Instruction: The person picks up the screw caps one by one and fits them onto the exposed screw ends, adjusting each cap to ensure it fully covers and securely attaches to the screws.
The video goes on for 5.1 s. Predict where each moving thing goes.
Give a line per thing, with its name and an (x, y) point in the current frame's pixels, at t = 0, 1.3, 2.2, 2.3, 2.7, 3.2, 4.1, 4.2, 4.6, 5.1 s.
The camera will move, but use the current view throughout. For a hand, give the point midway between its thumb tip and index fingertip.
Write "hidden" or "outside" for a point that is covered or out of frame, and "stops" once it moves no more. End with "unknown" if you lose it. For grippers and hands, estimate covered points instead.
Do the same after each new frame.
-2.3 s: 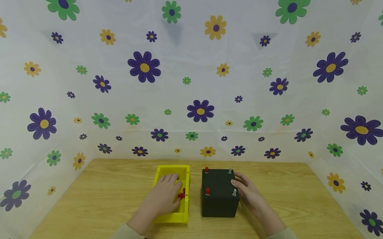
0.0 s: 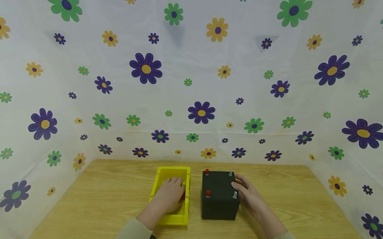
red screw cap: hidden hidden hidden hidden hidden (179, 192) (180, 190) (181, 190) (183, 189) (186, 188)

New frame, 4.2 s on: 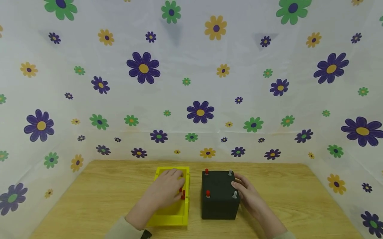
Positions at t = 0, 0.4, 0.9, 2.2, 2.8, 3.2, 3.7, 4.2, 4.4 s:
red screw cap: (180, 191) (183, 190) (185, 188) (194, 187) (198, 187) (202, 188) (206, 189) (210, 188) (211, 187)
left hand: (178, 183) (179, 185) (181, 184) (190, 182) (194, 182) (197, 182) (201, 183) (205, 182) (206, 181)

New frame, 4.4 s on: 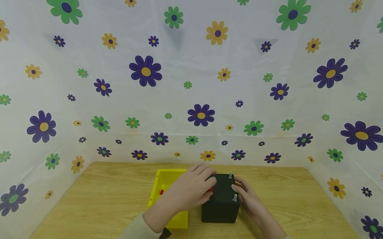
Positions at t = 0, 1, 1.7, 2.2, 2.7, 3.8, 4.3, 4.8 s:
red screw cap: (211, 190) (219, 188) (224, 187) (228, 188) (232, 189) (236, 191) stops
left hand: (206, 184) (214, 182) (219, 182) (222, 182) (226, 182) (230, 185) stops

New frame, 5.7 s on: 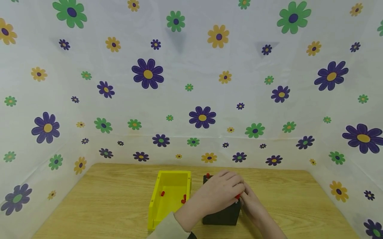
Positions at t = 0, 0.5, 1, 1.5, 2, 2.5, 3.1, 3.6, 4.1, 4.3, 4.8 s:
left hand: (232, 189) (230, 192) (230, 192) (231, 193) (231, 193) (231, 194) (229, 197) (225, 197) (218, 195) (215, 193) (209, 190)

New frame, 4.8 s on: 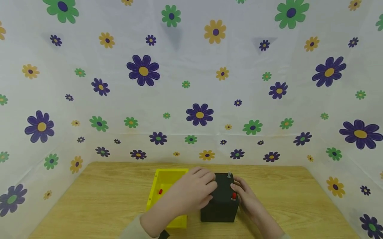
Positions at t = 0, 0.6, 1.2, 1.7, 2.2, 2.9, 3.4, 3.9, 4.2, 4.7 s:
left hand: (206, 188) (197, 187) (190, 182) (185, 183) (181, 185) (178, 184) (176, 184) (175, 186) (175, 187) (175, 189)

